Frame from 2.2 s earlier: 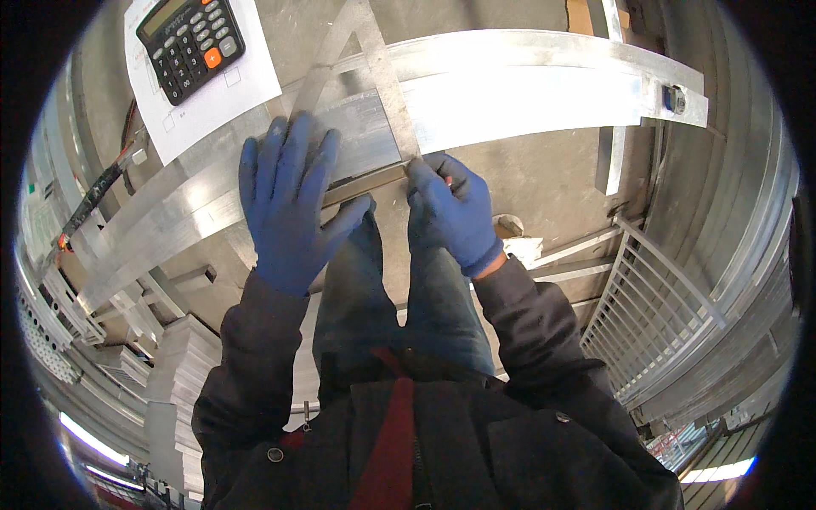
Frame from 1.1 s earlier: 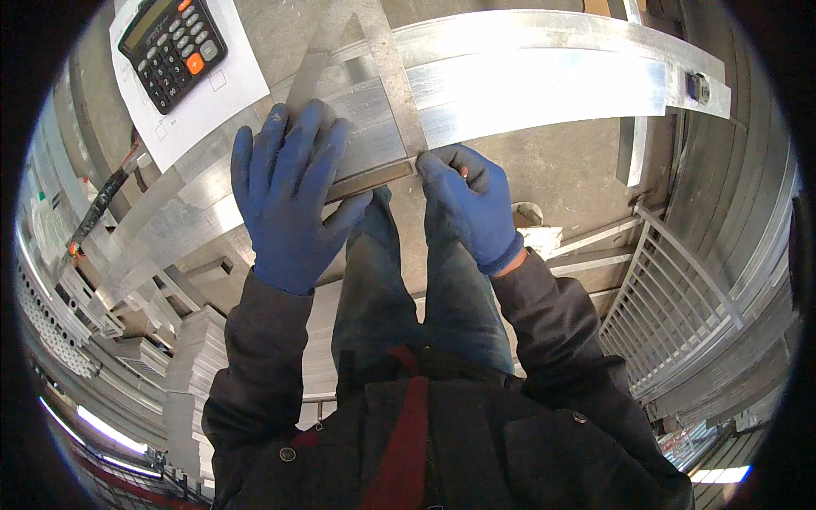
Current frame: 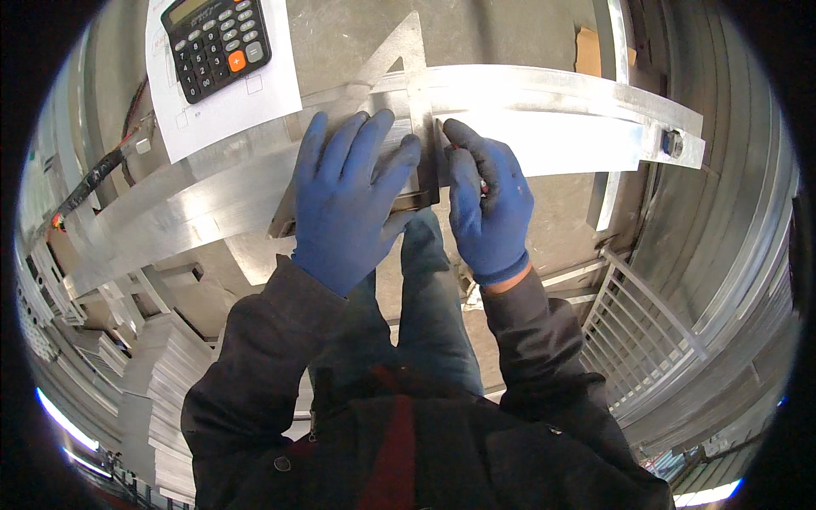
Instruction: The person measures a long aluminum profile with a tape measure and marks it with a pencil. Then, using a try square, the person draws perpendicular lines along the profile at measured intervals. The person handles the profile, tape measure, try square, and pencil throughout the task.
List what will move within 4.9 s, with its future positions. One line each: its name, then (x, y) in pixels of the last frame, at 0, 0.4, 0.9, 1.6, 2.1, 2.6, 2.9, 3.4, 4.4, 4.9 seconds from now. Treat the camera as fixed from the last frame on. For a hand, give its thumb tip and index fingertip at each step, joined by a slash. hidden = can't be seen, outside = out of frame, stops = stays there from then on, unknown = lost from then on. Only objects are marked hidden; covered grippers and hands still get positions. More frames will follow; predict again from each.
triangular metal try square: (418, 105) (421, 105) (418, 106) (369, 122) (285, 153) (295, 148) (297, 152) stops
red pencil: (467, 163) (470, 224) (461, 186) (415, 226) (339, 229) (352, 227) stops
left hand: (404, 208)/(413, 144) (404, 207)/(415, 142) (401, 208)/(413, 144) (289, 250)/(255, 199) (252, 257)/(219, 217) (293, 228)/(273, 174) (290, 231)/(270, 173) (292, 231)/(268, 172) (300, 229)/(287, 171) (300, 228)/(285, 170)
right hand: (455, 156)/(453, 126) (446, 209)/(448, 179) (452, 185)/(447, 163) (388, 206)/(377, 223) (307, 226)/(308, 224) (317, 215)/(315, 220) (320, 214)/(320, 220) (316, 219)/(318, 221) (321, 217)/(319, 217) (323, 218)/(320, 215)

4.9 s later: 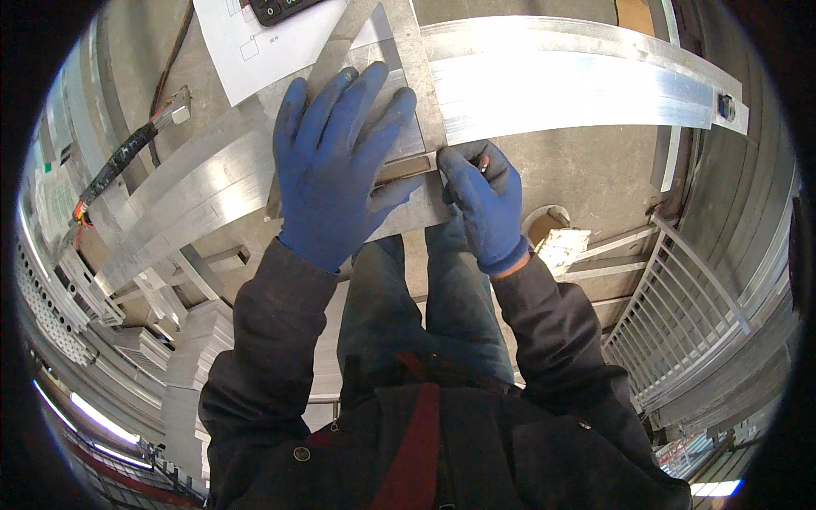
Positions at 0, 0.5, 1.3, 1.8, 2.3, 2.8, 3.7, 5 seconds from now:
triangular metal try square: (421, 79) (416, 56) (418, 53) (416, 56) (416, 59) (396, 78) (279, 124) (288, 128)
red pencil: (483, 163) (524, 152) (488, 131) (476, 100) (495, 215) (452, 195) (349, 202) (352, 200)
left hand: (415, 172)/(409, 96) (411, 175)/(416, 97) (412, 179)/(415, 98) (410, 176)/(414, 98) (410, 175)/(410, 93) (300, 222)/(256, 167) (268, 217)/(217, 161) (284, 209)/(256, 154)
right hand: (446, 159)/(439, 157) (545, 119)/(505, 97) (477, 121)/(464, 108) (464, 96)/(453, 87) (493, 188)/(476, 195) (419, 178)/(421, 169) (315, 197)/(319, 203) (317, 197)/(317, 197)

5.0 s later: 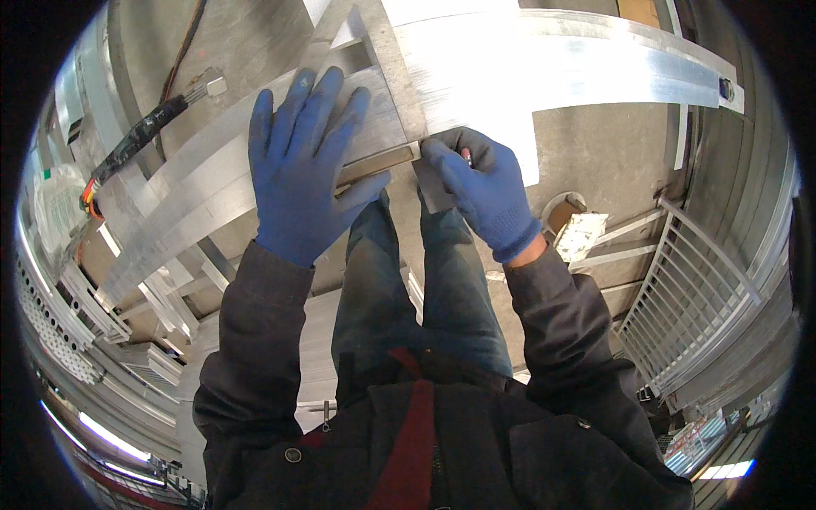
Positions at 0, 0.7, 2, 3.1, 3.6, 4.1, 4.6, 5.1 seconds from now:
triangular metal try square: (398, 76) (399, 76) (388, 51) (391, 51) (347, 85) (263, 119) (266, 130) (274, 125)
red pencil: (465, 154) (466, 154) (451, 91) (483, 182) (418, 175) (329, 192) (332, 190) (339, 188)
left hand: (379, 166)/(365, 96) (378, 165)/(372, 91) (381, 169)/(391, 80) (386, 172)/(384, 83) (291, 210)/(241, 158) (243, 238)/(192, 199) (266, 217)/(220, 151) (286, 207)/(250, 141)
right hand: (429, 148)/(420, 153) (428, 146)/(423, 155) (439, 84)/(424, 59) (468, 154)/(454, 167) (383, 164)/(386, 164) (302, 196)/(317, 203) (297, 195)/(302, 201) (306, 188)/(312, 196)

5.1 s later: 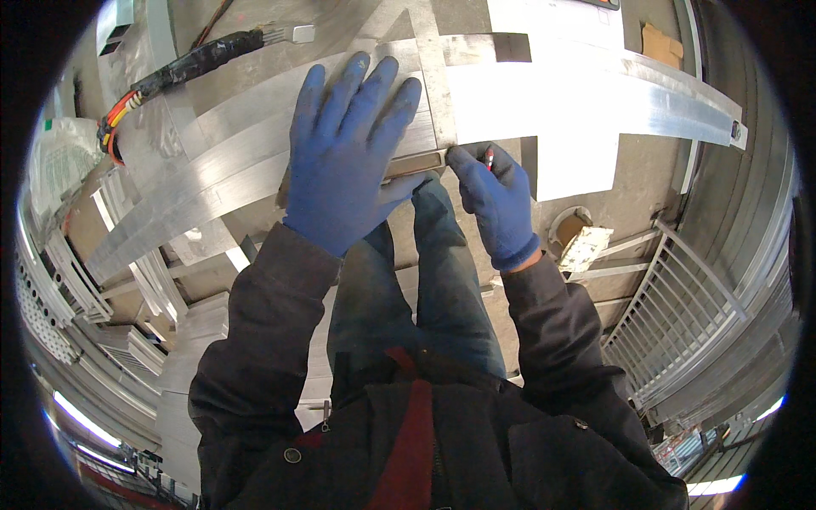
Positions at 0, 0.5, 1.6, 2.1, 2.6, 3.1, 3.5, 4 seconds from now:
triangular metal try square: (435, 79) (427, 83) (428, 74) (425, 58) (427, 58) (425, 58) (427, 59) (386, 76)
red pencil: (488, 158) (482, 158) (522, 182) (499, 115) (488, 104) (489, 105) (510, 201) (436, 183)
left hand: (416, 168)/(417, 84) (407, 170)/(410, 90) (403, 165)/(432, 94) (402, 170)/(432, 93) (406, 173)/(433, 92) (401, 172)/(432, 91) (404, 168)/(432, 90) (300, 201)/(261, 136)
right hand: (453, 151)/(450, 161) (444, 156)/(439, 162) (491, 163)/(472, 154) (489, 103)/(477, 86) (470, 100)/(466, 83) (469, 101)/(466, 86) (480, 185)/(472, 189) (408, 164)/(399, 182)

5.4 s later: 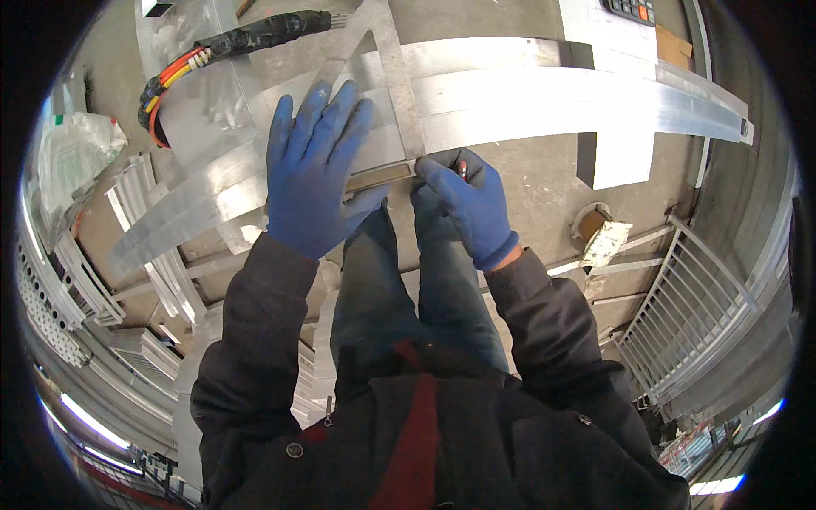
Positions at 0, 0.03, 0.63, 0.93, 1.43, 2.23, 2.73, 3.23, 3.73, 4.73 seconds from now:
triangular metal try square: (400, 87) (402, 87) (400, 90) (400, 89) (399, 89) (397, 72) (399, 71) (400, 72) (399, 77) (279, 138)
red pencil: (462, 168) (462, 168) (461, 168) (461, 166) (462, 172) (451, 115) (457, 126) (483, 204) (452, 204) (339, 205)
left hand: (379, 182)/(369, 104) (380, 182)/(371, 104) (382, 179)/(369, 105) (381, 181)/(370, 105) (378, 178)/(395, 114) (381, 180)/(400, 111) (384, 180)/(401, 115) (380, 179)/(401, 109) (343, 196)/(313, 117) (277, 217)/(243, 161)
right hand: (424, 166)/(420, 171) (424, 165)/(421, 171) (423, 163)/(420, 171) (423, 164)/(418, 169) (427, 166)/(420, 172) (443, 109)/(432, 96) (446, 117)/(433, 106) (456, 182)/(446, 171) (457, 163)/(443, 178) (304, 195)/(310, 206)

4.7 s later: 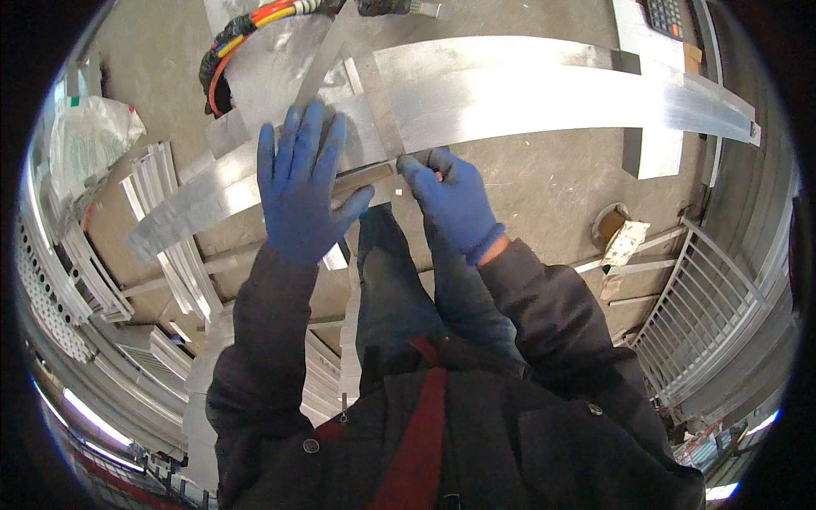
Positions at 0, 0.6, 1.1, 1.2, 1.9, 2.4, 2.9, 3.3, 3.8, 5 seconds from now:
triangular metal try square: (379, 102) (384, 93) (388, 94) (387, 93) (386, 94) (382, 81) (383, 75) (383, 72) (383, 74) (379, 83)
red pencil: (437, 176) (442, 175) (447, 175) (445, 175) (449, 178) (464, 168) (431, 110) (433, 114) (426, 103) (405, 238)
left hand: (362, 187)/(340, 118) (379, 176)/(373, 99) (385, 174)/(375, 101) (383, 177)/(374, 102) (379, 177)/(377, 102) (377, 178)/(377, 98) (379, 179)/(378, 99) (385, 179)/(380, 96) (378, 177)/(379, 97) (303, 205)/(273, 148)
right hand: (403, 162)/(403, 177) (404, 159)/(402, 169) (408, 160)/(407, 169) (408, 160)/(406, 169) (410, 165)/(405, 168) (492, 125)/(463, 128) (422, 104)/(423, 90) (417, 110)/(422, 100) (411, 99)/(417, 91) (405, 162)/(398, 178)

